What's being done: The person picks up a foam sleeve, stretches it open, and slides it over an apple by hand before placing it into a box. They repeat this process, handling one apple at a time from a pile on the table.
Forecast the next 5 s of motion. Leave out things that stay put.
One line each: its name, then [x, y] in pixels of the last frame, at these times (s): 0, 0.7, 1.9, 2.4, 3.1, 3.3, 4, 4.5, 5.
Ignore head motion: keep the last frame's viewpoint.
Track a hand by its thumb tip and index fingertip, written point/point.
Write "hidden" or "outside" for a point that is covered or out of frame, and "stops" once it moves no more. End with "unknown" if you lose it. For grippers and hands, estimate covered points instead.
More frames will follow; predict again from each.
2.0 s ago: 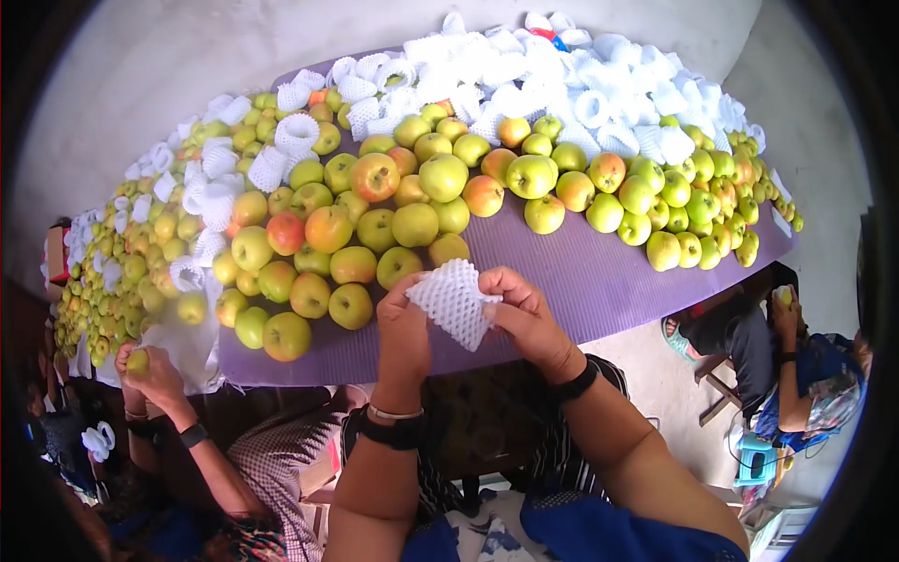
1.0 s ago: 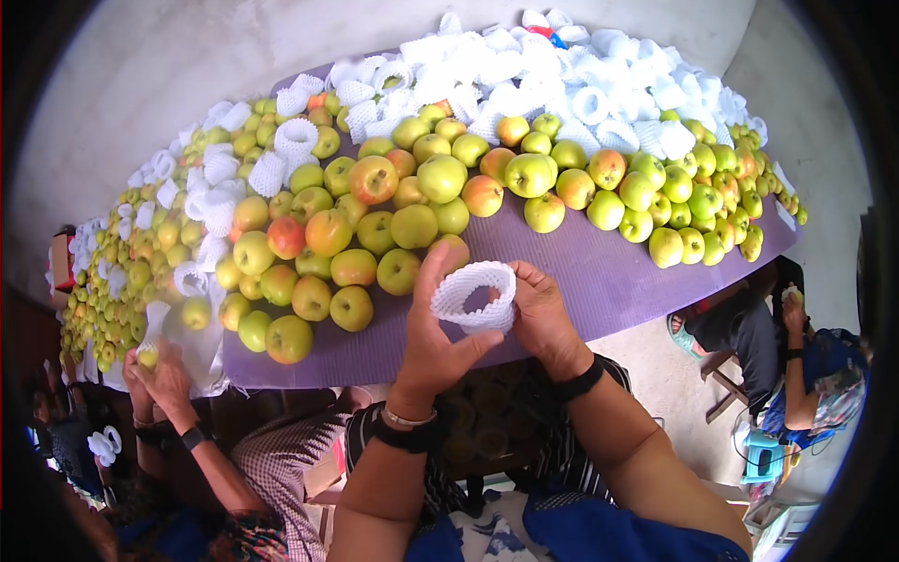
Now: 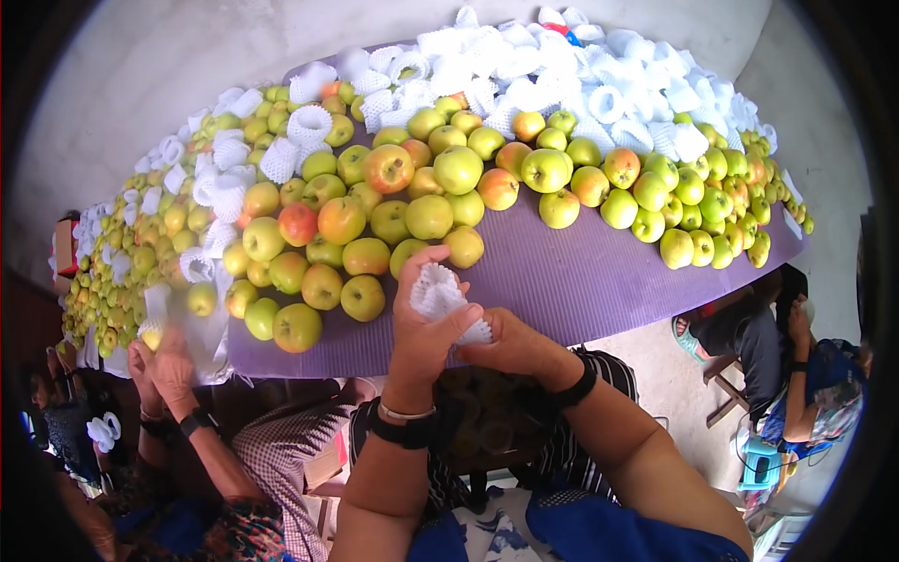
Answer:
white foam net sleeve: [445, 301] hidden [463, 342] [469, 355] [466, 315] [461, 322] [431, 300] stops
left hand: [466, 296]/[451, 261] [477, 330]/[480, 347] [439, 379]/[447, 405] [402, 381]/[436, 404] [433, 318]/[447, 297] [434, 315]/[438, 300] [387, 295]/[389, 287] [397, 295]/[397, 286] [395, 296]/[397, 286]
right hand: [456, 354]/[447, 343] [436, 349]/[445, 339] [435, 349]/[445, 341] [440, 359]/[454, 348] [459, 319]/[464, 315] [461, 323]/[467, 319] [545, 242]/[570, 202] [550, 246]/[561, 211] [557, 237]/[563, 211]

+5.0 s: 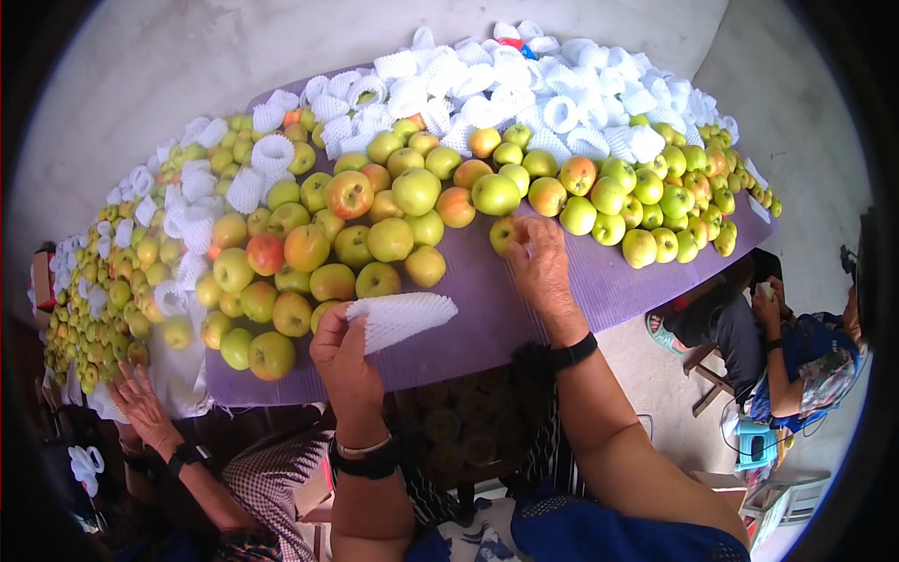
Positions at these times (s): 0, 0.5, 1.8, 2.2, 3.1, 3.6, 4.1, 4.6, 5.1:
white foam net sleeve: [400, 318] [399, 317] [393, 281] [398, 290] [431, 277] [427, 289] [436, 291] [426, 279] [448, 293]
yellow-green apple with orange blush: [508, 236] [506, 253] [444, 384] [462, 334] [464, 293] [431, 312] [438, 308] [417, 299] [430, 305]
left hand: [360, 318]/[361, 308] [361, 318]/[362, 308] [404, 314]/[387, 315] [418, 314]/[413, 309] [449, 330]/[440, 327] [435, 325]/[409, 286] [441, 326]/[413, 284] [417, 315]/[396, 281] [442, 324]/[414, 279]
right hand: [516, 249]/[520, 223] [513, 249]/[517, 236] [480, 428]/[414, 355] [494, 364]/[440, 304] [452, 323]/[476, 262] [448, 337]/[458, 279] [479, 302]/[478, 290] [449, 334]/[445, 309] [490, 286]/[503, 256]

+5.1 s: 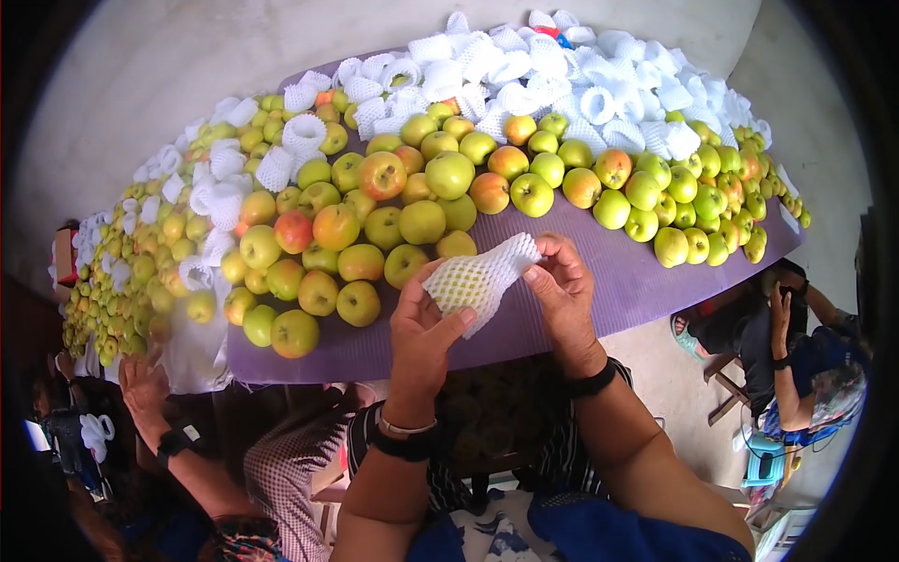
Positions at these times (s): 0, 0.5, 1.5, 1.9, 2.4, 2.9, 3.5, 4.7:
white foam net sleeve: [479, 278] [479, 283] [452, 275] [441, 281] [477, 293] [499, 317] [499, 294] [485, 300]
yellow-green apple with orange blush: [459, 289] [461, 292] [449, 281] [441, 284] [479, 295] [503, 315] [498, 292] [482, 301]
left hand: [471, 309]/[445, 262] [462, 303]/[445, 267] [436, 300]/[424, 261] [407, 294]/[416, 259] [449, 297]/[448, 258] [480, 317]/[482, 275] [465, 301]/[470, 268] [472, 309]/[463, 268]
right hand: [522, 274]/[536, 244] [511, 286]/[515, 262] [458, 308]/[453, 298] [469, 324]/[467, 319] [503, 294]/[506, 258] [528, 260]/[513, 269] [530, 260]/[523, 261] [521, 268]/[514, 270]

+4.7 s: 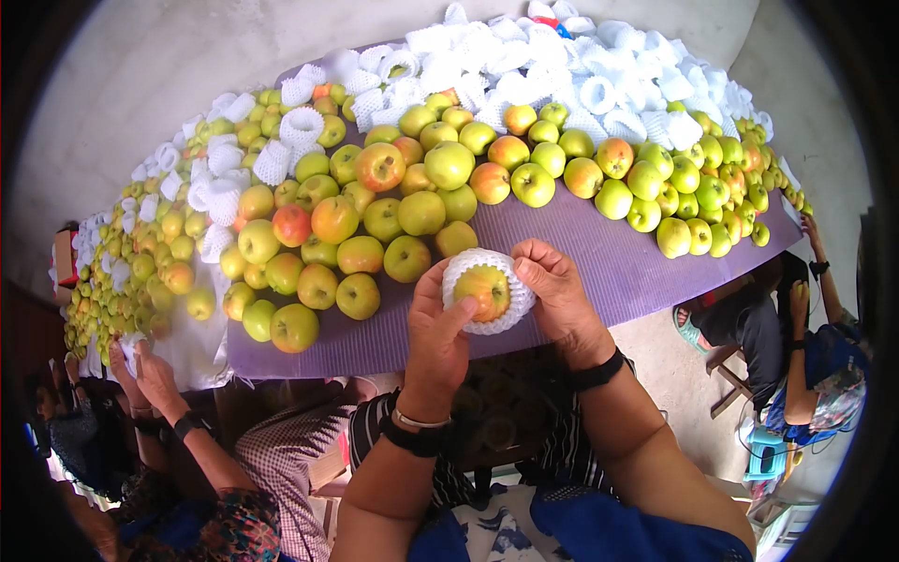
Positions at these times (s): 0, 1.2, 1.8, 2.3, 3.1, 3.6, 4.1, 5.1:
white foam net sleeve: [486, 291] [500, 315] [488, 309] [469, 275] [474, 290] [472, 291] [477, 292] [455, 311]
yellow-green apple with orange blush: [483, 292] [499, 324] [485, 311] [474, 275] [480, 288] [477, 289] [480, 294] [470, 317]
left hand: [473, 300]/[463, 259] [503, 322]/[497, 287] [444, 284]/[478, 269] [401, 278]/[442, 248] [432, 283]/[433, 277] [417, 284]/[421, 279] [479, 308]/[464, 274] [474, 316]/[464, 289]
right hand: [522, 258]/[515, 260] [526, 271]/[526, 266] [523, 262]/[513, 267] [469, 317]/[489, 237] [482, 331]/[484, 248] [476, 334]/[482, 252] [503, 290]/[492, 246] [480, 357]/[466, 278]

